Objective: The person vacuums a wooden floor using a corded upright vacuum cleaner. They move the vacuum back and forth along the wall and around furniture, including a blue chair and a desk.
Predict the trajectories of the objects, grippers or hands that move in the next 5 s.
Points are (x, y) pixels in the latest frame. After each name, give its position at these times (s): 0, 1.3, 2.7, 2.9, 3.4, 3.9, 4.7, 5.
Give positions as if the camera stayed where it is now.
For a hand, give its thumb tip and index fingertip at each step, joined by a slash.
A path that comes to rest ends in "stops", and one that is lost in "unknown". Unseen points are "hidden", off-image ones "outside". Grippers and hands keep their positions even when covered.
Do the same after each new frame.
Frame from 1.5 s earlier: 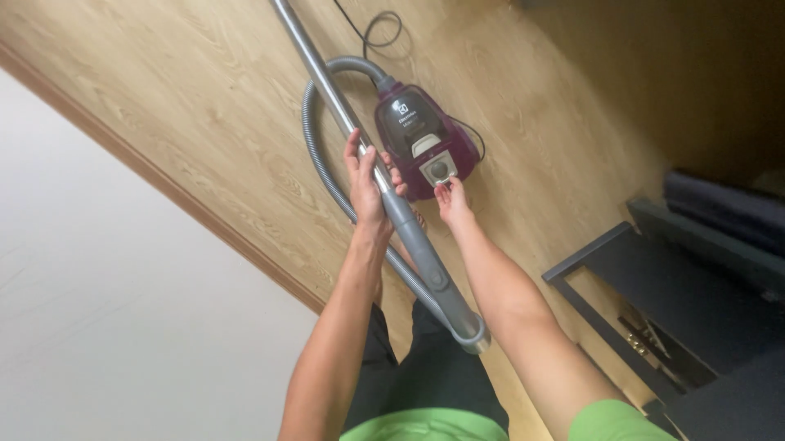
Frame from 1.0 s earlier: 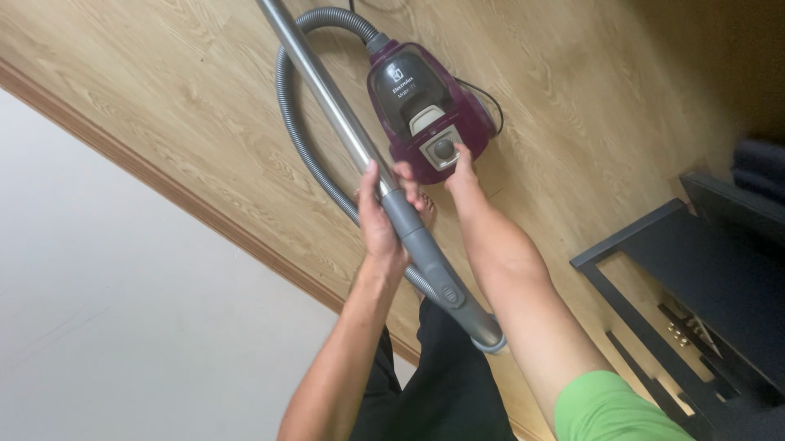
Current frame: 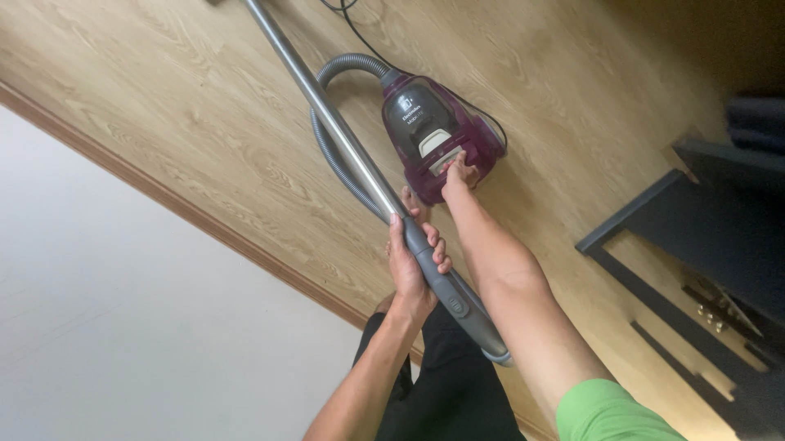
vacuum wand with gray floor head: (352, 145) (509, 139) (529, 162) (529, 175) (567, 231) (591, 198) (530, 177) (537, 149)
purple vacuum canister: (435, 138) (557, 182) (562, 197) stops
left hand: (391, 216)/(418, 213) (521, 176)/(538, 182) (540, 210)/(553, 217) (543, 238)/(557, 246) (574, 279)/(562, 277) (596, 228)/(573, 200) (535, 208)/(495, 179) (537, 187)/(506, 162)
right hand: (463, 149)/(458, 159) (569, 195)/(569, 199) (566, 242)/(552, 236) (592, 307)/(567, 290) (635, 432)/(628, 388) (623, 362)/(620, 331) (544, 323)/(556, 281) (546, 256)/(558, 233)

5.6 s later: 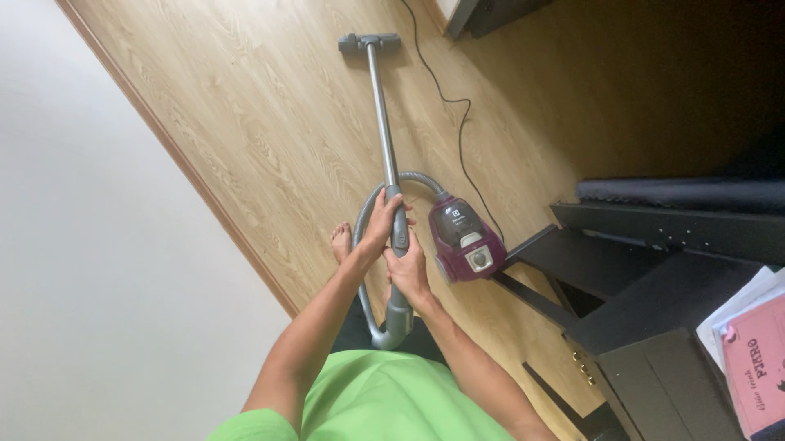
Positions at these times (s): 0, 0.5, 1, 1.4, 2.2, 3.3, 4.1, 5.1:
vacuum wand with gray floor head: (390, 172) (388, 153) (373, 145) (357, 130) (379, 105) (403, 147) (369, 149) (288, 65)
left hand: (400, 196)/(394, 188) (409, 186)/(380, 163) (396, 184)/(366, 155) (382, 159)/(365, 134) (399, 121)/(383, 103) (418, 170)/(418, 168) (392, 159)/(387, 160) (331, 75)/(328, 79)
right hand: (384, 248)/(394, 229) (381, 212)/(398, 194) (369, 210)/(379, 202) (357, 193)/(366, 172) (380, 163)/(394, 142) (405, 226)/(429, 195) (386, 242)/(403, 195) (306, 154)/(318, 95)

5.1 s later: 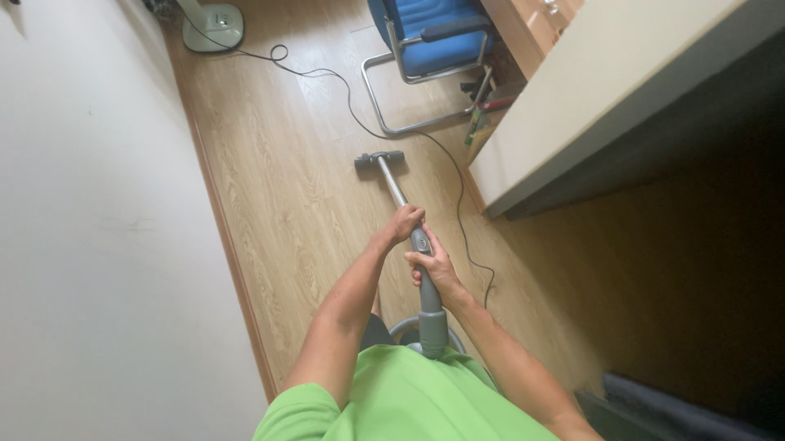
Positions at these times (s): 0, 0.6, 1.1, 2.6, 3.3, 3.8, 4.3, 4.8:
vacuum wand with gray floor head: (402, 205) (363, 176) (365, 176) (366, 176) (345, 154) (336, 148) (338, 159) (356, 182)
left hand: (423, 218)/(420, 220) (384, 187)/(382, 197) (386, 190)/(383, 195) (388, 192)/(384, 198) (367, 169)/(365, 181) (359, 165)/(356, 175) (362, 173)/(360, 184) (378, 193)/(377, 203)
right hand: (410, 257)/(422, 224) (361, 221)/(379, 194) (366, 220)/(381, 193) (371, 222)/(384, 196) (341, 196)/(359, 175) (330, 189)/(349, 169) (336, 202)/(353, 179) (360, 226)/(373, 201)

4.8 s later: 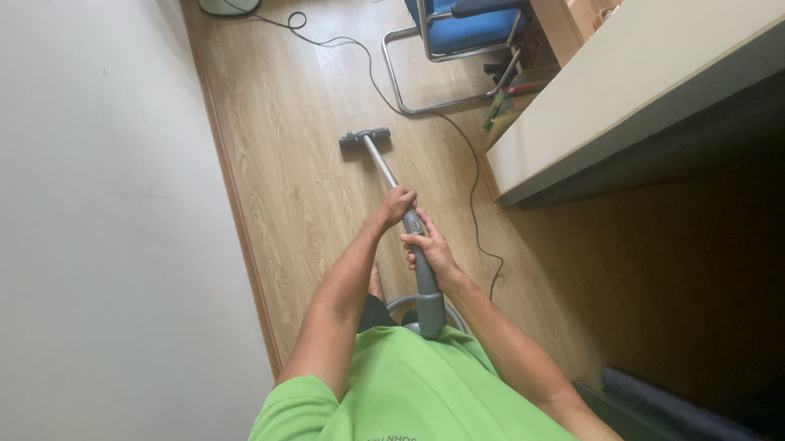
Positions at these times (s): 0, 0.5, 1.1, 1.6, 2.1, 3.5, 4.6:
vacuum wand with gray floor head: (395, 186) (398, 197) (375, 187) (355, 174) (345, 170) (339, 207) (289, 193)
left hand: (413, 196)/(410, 205) (416, 205)/(414, 216) (395, 199)/(393, 209) (376, 187)/(372, 197) (368, 183)/(366, 194) (364, 214)/(365, 226) (321, 199)/(323, 212)
right hand: (405, 237)/(415, 209) (413, 254)/(422, 221) (386, 244)/(396, 213) (356, 227)/(372, 199) (346, 224)/(362, 196) (347, 269)/(359, 233) (295, 258)/(307, 220)

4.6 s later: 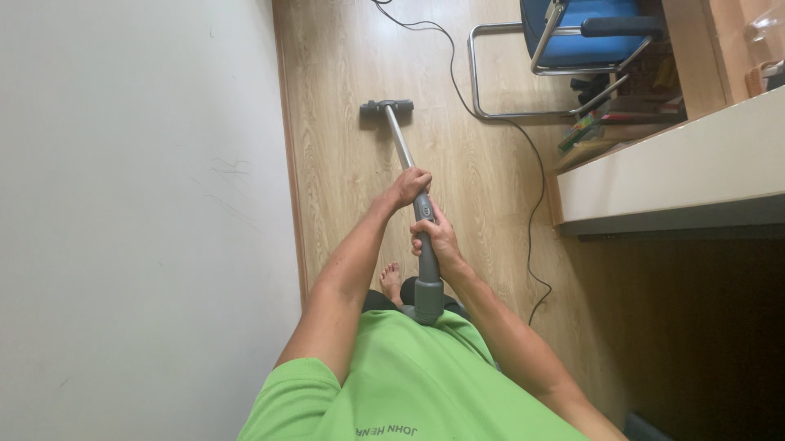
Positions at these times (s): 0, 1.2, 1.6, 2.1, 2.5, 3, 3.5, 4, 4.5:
vacuum wand with gray floor head: (407, 165) (368, 192) (365, 181) (348, 166) (336, 163) (330, 171) (337, 191) (341, 205) (333, 222)
left hand: (428, 178)/(423, 191) (393, 198)/(392, 210) (390, 188)/(389, 201) (376, 173)/(375, 187) (365, 170)/(365, 184) (360, 177)/(360, 190) (365, 196)/(366, 208) (367, 209)/(369, 220) (361, 227)/(363, 237)
right hand: (416, 227)/(424, 195) (383, 253)/(386, 218) (380, 241)/(384, 207) (362, 225)/(367, 191) (349, 220)/(356, 187) (347, 229)/(353, 194) (356, 250)/(360, 214) (360, 265)/(364, 228) (348, 282)/(354, 247)

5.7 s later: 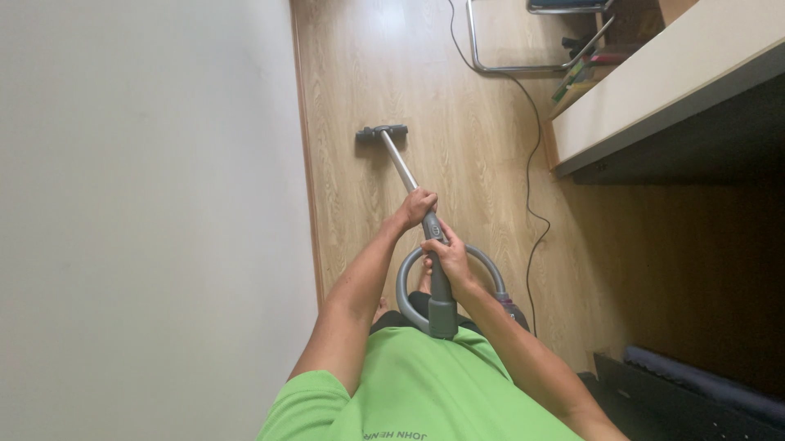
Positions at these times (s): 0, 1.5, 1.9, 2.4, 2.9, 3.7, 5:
vacuum wand with gray floor head: (412, 187) (516, 142) (505, 125) (487, 113) (488, 136) (526, 200) (524, 165)
left hand: (434, 198)/(431, 210) (523, 159)/(515, 171) (516, 146)/(507, 157) (498, 134)/(488, 146) (499, 158)/(489, 169) (526, 225)/(516, 229) (520, 197)/(512, 196)
right hand: (425, 245)/(433, 218) (532, 194)/(537, 174) (520, 175)/(525, 159) (494, 160)/(501, 146) (491, 187)/(503, 173) (525, 254)/(536, 240) (519, 210)/(532, 202)

